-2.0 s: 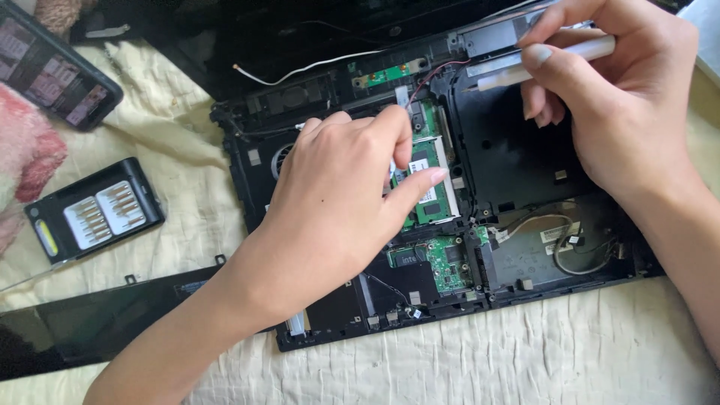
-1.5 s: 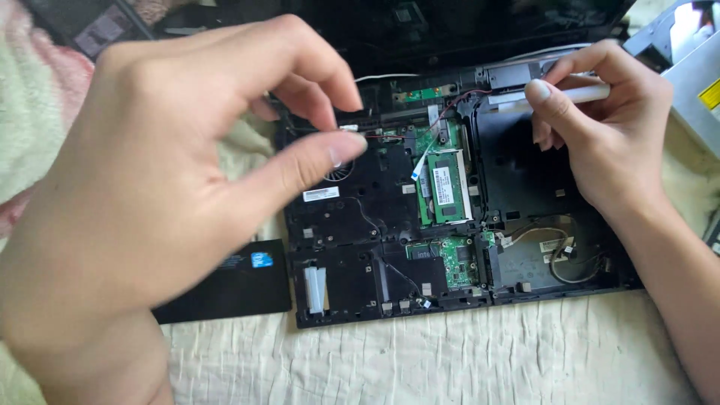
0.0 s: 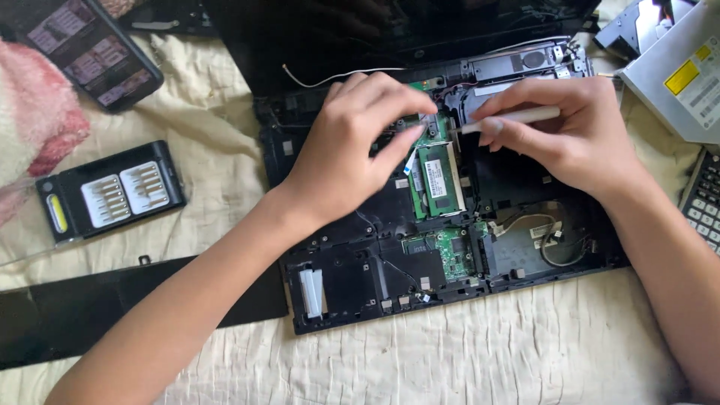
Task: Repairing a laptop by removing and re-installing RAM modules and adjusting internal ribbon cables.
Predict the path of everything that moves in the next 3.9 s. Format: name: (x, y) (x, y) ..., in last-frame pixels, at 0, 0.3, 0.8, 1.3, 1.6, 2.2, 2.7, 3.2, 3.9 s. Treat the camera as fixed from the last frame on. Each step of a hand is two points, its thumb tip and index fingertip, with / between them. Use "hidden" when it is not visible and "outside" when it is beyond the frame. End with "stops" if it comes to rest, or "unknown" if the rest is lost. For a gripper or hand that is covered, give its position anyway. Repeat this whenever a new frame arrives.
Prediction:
white precision screwdriver: (506, 119) (506, 132) (504, 134) (502, 135) (503, 139) (498, 139) (491, 143) (483, 143) (482, 148)
white ribbon cable with blue tip: (415, 152) (429, 113) (433, 115) (426, 105) (425, 109) stops
left hand: (422, 130)/(432, 118) (444, 184)/(429, 151) (433, 154)/(430, 149) (399, 123)/(409, 121) (399, 126)/(412, 123) (396, 131)/(412, 124) stops
right hand: (485, 126)/(475, 120) (482, 140)/(475, 141) (482, 138)/(469, 141) (478, 139)/(466, 143) (474, 141)/(461, 141) (473, 143)/(461, 143) (466, 150)/(456, 146) (466, 152)/(451, 141) (464, 157)/(442, 144)

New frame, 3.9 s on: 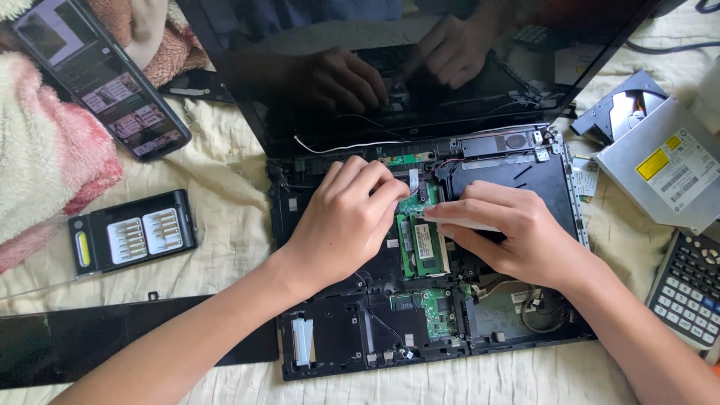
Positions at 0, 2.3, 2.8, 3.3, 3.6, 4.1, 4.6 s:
white precision screwdriver: (460, 222) (470, 215) (479, 217) (485, 215) stops
right hand: (444, 227)/(425, 215) (454, 218)/(435, 211) (451, 220)/(451, 220) stops

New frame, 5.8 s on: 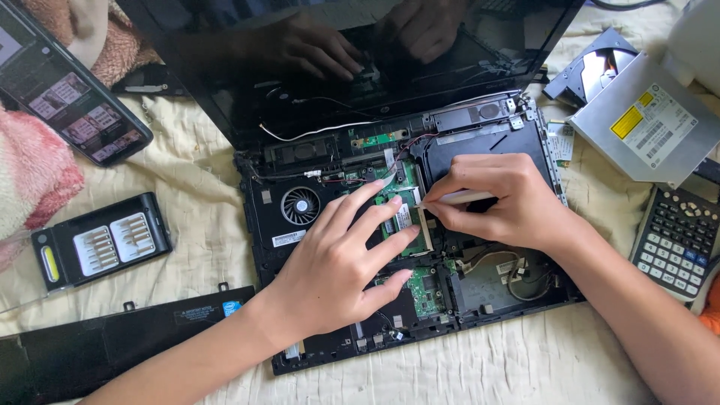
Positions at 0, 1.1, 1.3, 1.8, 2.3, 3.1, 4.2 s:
right hand: (428, 206)/(428, 204) (430, 204)/(436, 206) (430, 203)/(437, 209) (432, 208)/(434, 212) (433, 206)/(435, 208) (431, 209)/(436, 213) (434, 214)/(440, 218)

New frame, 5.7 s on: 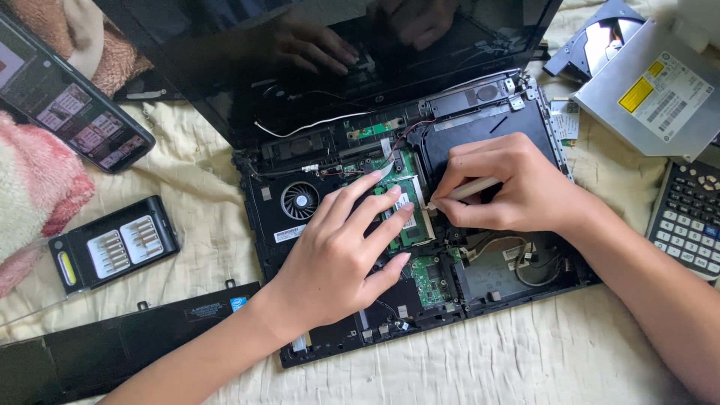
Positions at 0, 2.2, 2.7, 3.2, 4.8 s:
white precision screwdriver: (464, 192) (477, 185) (477, 185) (478, 185) (467, 184)
right hand: (434, 204)/(442, 207) (451, 195)/(450, 204) (452, 195)/(452, 204) (452, 195)/(451, 204) (440, 197)/(443, 208)

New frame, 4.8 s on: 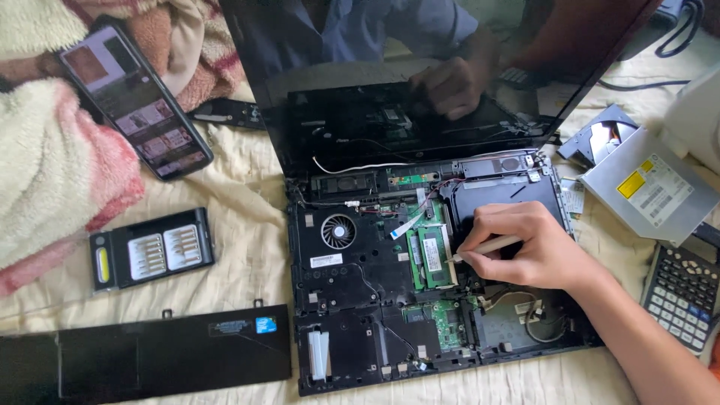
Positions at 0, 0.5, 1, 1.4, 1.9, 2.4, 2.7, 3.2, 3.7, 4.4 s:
white precision screwdriver: (487, 246) (483, 249) (483, 249) (482, 250) (481, 250) (482, 249) (480, 250) (484, 246) (477, 216) (407, 217)
right hand: (462, 254)/(463, 263) (456, 259)/(460, 264) (458, 259)/(463, 264) (456, 259)/(461, 262) (456, 260)/(459, 263) (455, 258)/(459, 264) (455, 257)/(459, 263) (460, 253)/(456, 259) (459, 228)/(454, 211) (390, 225)/(388, 224)

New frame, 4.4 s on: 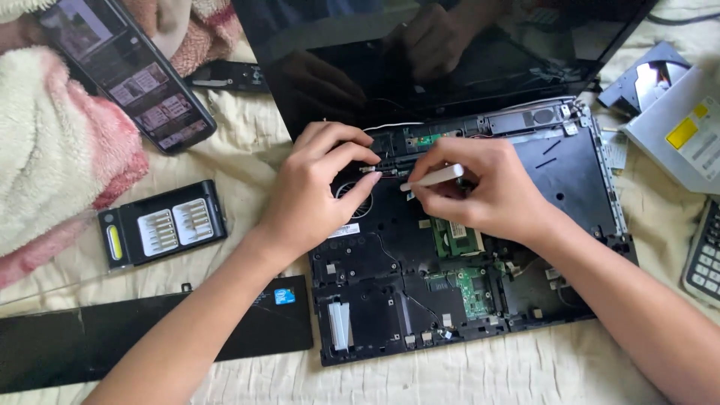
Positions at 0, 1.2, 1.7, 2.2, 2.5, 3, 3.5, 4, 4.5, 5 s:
white precision screwdriver: (433, 178) (398, 207) (407, 190) (404, 196) (397, 211) (397, 208) (394, 209) (396, 198) (391, 207) (384, 200)
left hand: (379, 173)/(374, 162) (378, 173)/(373, 165) (378, 173)/(374, 165) (376, 173)/(374, 164) (378, 173)/(374, 165) (378, 173)/(373, 165) (376, 172)/(373, 166) (373, 169)/(372, 164) (358, 159)/(369, 162) (366, 171)/(383, 164)
right hand: (415, 188)/(413, 186) (403, 200)/(380, 188) (401, 197)/(406, 180) (405, 194)/(395, 188) (398, 204)/(394, 202) (400, 200)/(390, 196) (399, 199)/(384, 196) (400, 194)/(382, 182) (395, 206)/(380, 193) (385, 208)/(381, 193)

